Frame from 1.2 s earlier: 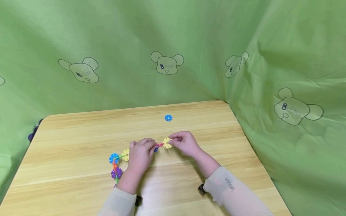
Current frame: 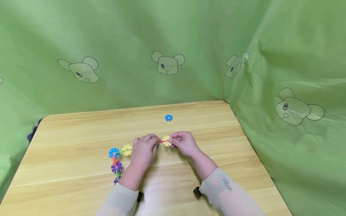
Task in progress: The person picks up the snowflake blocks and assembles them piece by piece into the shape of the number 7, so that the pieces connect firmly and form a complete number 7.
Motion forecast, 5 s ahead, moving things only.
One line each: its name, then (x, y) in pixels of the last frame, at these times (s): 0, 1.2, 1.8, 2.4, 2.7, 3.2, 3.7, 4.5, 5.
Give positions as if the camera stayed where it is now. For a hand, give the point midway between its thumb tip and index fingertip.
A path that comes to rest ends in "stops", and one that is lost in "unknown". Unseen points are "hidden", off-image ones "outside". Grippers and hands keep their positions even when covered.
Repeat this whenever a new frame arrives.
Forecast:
multicolored snowflake block chain: (127, 150) (122, 147) (121, 147) (120, 148) (120, 148) (121, 148) (122, 148) stops
blue snowflake block: (169, 118) (169, 118) (168, 118) (168, 117) (170, 117) (172, 118) (174, 122) (173, 134) (172, 136)
right hand: (177, 139) (181, 120) (177, 117) (177, 117) (179, 116) (182, 117) (185, 121) (185, 133) (183, 135)

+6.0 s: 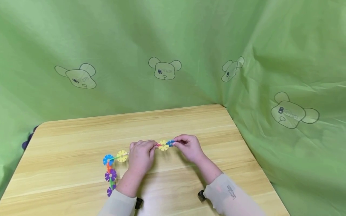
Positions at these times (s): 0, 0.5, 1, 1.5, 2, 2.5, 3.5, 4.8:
multicolored snowflake block chain: (122, 156) (122, 156) (126, 151) (130, 148) (136, 135) (140, 139) (153, 142) (160, 146)
blue snowflake block: (171, 143) (171, 148) (177, 153) (178, 155) (179, 158) (181, 165) (185, 181) (178, 199)
left hand: (167, 144) (168, 148) (173, 153) (175, 154) (161, 141) (160, 144) (145, 140) (143, 141)
right hand: (181, 142) (181, 148) (178, 153) (175, 157) (178, 155) (175, 156) (175, 158) (177, 168)

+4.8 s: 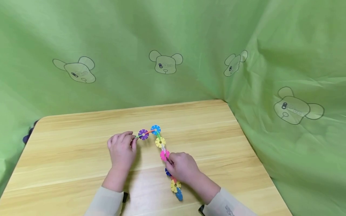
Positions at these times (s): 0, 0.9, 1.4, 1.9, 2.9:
multicolored snowflake block chain: (161, 142) (164, 146) (166, 149) (167, 151) (169, 153)
blue snowflake block: (179, 194) (176, 203) (177, 206) stops
left hand: (144, 137) (150, 138) (153, 140) (154, 141) (156, 143)
right hand: (177, 163) (178, 168) (180, 170) (180, 171) (181, 174)

